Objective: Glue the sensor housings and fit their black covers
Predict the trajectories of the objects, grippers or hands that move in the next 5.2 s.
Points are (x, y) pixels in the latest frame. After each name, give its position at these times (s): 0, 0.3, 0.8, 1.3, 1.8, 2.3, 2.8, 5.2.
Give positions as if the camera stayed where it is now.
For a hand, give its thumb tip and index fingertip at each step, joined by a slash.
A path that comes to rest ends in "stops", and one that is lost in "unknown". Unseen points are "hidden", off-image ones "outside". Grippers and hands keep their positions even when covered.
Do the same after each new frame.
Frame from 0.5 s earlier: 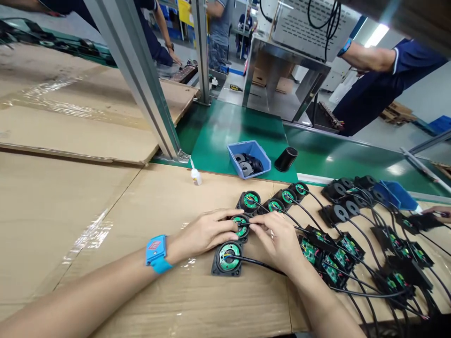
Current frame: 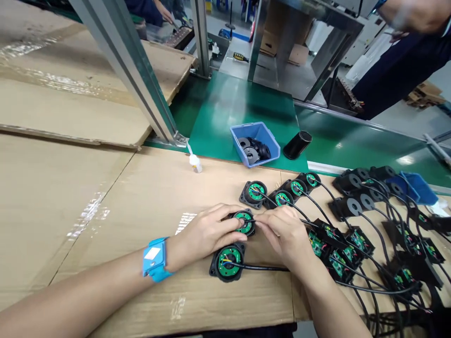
black sensor housing with cable: (243, 223) (241, 226) (241, 226) (241, 226) (235, 227) (235, 227) (237, 224) (237, 224)
small white glue bottle: (195, 161) (195, 161) (195, 161) (195, 161) (195, 161) (195, 161) (195, 161) (304, 202)
left hand: (244, 238)/(245, 227) (222, 305)/(226, 260) (232, 283)/(230, 265) (231, 272)/(232, 253) (233, 244)/(239, 229) (233, 243)/(239, 227) (217, 207)/(220, 188) unknown
right hand: (260, 223)/(253, 219) (255, 290)/(257, 267) (256, 275)/(251, 270) (269, 248)/(265, 242) (262, 225)/(258, 223) (263, 154)/(267, 150) (259, 156)/(264, 157) (336, 219)/(313, 213)

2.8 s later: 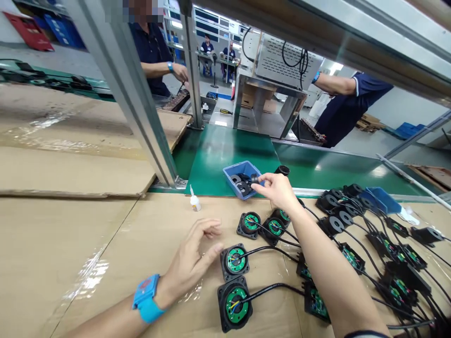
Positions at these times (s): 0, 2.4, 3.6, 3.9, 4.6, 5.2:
black sensor housing with cable: (235, 304) hidden (228, 314) (229, 315) (227, 318) (226, 318)
small white glue bottle: (195, 202) (295, 226) hidden hidden (289, 288) (287, 289)
right hand: (250, 188)/(254, 188) (311, 233)/(297, 231) unknown

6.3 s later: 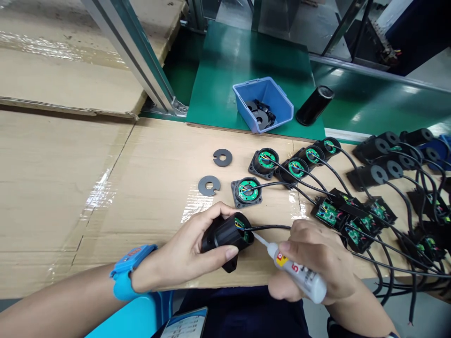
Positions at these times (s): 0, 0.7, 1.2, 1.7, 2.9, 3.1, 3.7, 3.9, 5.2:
black sensor housing with cable: (229, 236) (246, 250) (246, 250) (242, 242) (241, 240) (244, 244) (245, 243) (252, 242) (251, 234)
small white glue bottle: (296, 269) (292, 223) (287, 221) (303, 188) (298, 119) stops
black slotted ring cover: (209, 185) (209, 185) (209, 185) (209, 185) (249, 231) (247, 226) (246, 245) (252, 244) (249, 240)
left hand: (239, 248)/(241, 223) (248, 275)/(256, 233) (246, 271)/(256, 233) (242, 263)/(255, 227) (249, 257)/(256, 211) (246, 246)/(247, 204) (240, 260)/(255, 228) (249, 265)/(265, 235) (249, 255)/(256, 233)
right hand: (276, 285)/(280, 252) (278, 221)/(280, 224) (277, 217)/(276, 221) (321, 173)/(299, 180) (283, 239)/(279, 231) (278, 237)/(276, 237) (280, 246)/(279, 245) (279, 246)/(279, 244) (258, 269)/(249, 251)

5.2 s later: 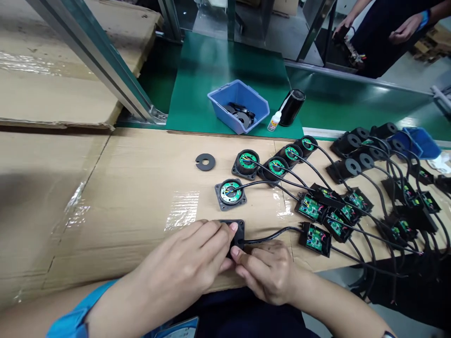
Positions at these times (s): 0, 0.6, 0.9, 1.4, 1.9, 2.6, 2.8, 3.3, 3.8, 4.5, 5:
black sensor housing with cable: (233, 236) (232, 240) (233, 239) (232, 231) (227, 239) (229, 241) (226, 240) (225, 240) (228, 236) (233, 234) (222, 239)
left hand: (229, 256)/(238, 233) (233, 262)/(231, 252) (236, 258)/(231, 253) (228, 258)/(241, 235) (219, 240)/(239, 233) (218, 237)/(240, 236) (221, 239)/(240, 236) (185, 265)/(192, 262) (219, 264)/(229, 245) (237, 262)/(237, 236) (215, 248)/(217, 217)
right hand: (242, 270)/(232, 253) (232, 255)/(234, 222) (234, 255)/(237, 223) (241, 264)/(235, 251) (242, 260)/(236, 255) (245, 263)/(237, 253) (245, 259)/(237, 255) (244, 257)/(238, 260) unknown

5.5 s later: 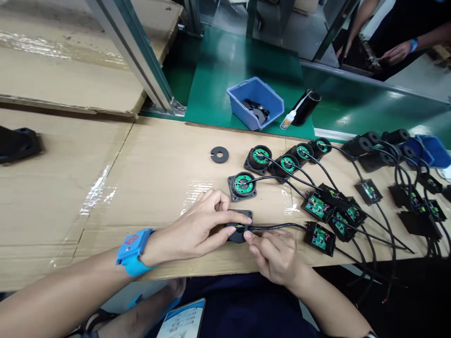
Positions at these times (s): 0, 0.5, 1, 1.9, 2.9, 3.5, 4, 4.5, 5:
black sensor housing with cable: (242, 186) (242, 186) (242, 186) (245, 186) (236, 194) (233, 195) (228, 201) stops
small white glue bottle: (289, 118) (289, 118) (289, 118) (289, 118) (287, 119) (308, 143) (308, 172) (299, 179) (295, 182)
left hand: (233, 226)/(248, 220) (229, 223)/(254, 221) (230, 223)/(254, 222) (246, 198)/(248, 188) (243, 198)/(242, 173) (237, 202)/(243, 171) (236, 207)/(236, 179) (238, 209)/(239, 181) (238, 211)/(239, 182)
right hand: (252, 245)/(245, 236) (271, 235)/(270, 221) (268, 229)/(261, 224) (259, 180)/(256, 183) (285, 124)/(294, 121) (316, 140)/(301, 137) (299, 169)/(302, 172) (289, 176)/(287, 181) (280, 180)/(284, 184)

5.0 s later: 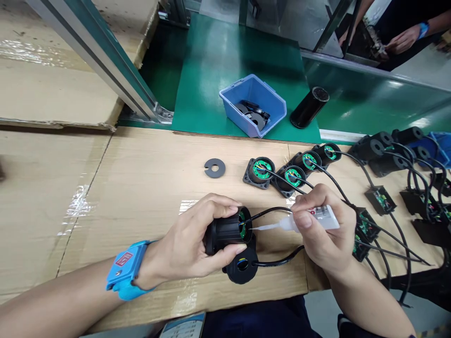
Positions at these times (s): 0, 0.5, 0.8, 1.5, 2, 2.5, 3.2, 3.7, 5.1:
black sensor housing with cable: (228, 232) (228, 230) (228, 228) (233, 221) (241, 223) (241, 223) (240, 210) (240, 210) (240, 217)
small white glue bottle: (311, 220) (310, 220) (311, 220) (327, 212) (304, 209) (305, 206) (339, 138) (296, 116) (289, 115)
black slotted ring cover: (214, 168) (214, 168) (214, 168) (214, 168) (214, 168) (214, 168) (216, 171) (206, 182) (241, 214)
left hand: (240, 245)/(239, 214) (240, 245)/(238, 214) (240, 242)/(236, 212) (245, 241)/(252, 203) (248, 245)/(255, 207) (247, 245)/(254, 208) (222, 185)/(224, 169) (208, 193)/(205, 190) (243, 230)/(251, 199)
right hand: (291, 215)/(295, 215) (290, 212)/(296, 216) (288, 213)/(295, 215) (317, 201)/(306, 208) (280, 201)/(287, 209) (288, 196)/(288, 207) (334, 136)/(327, 131) (283, 128)/(292, 116) (275, 208)/(270, 206)

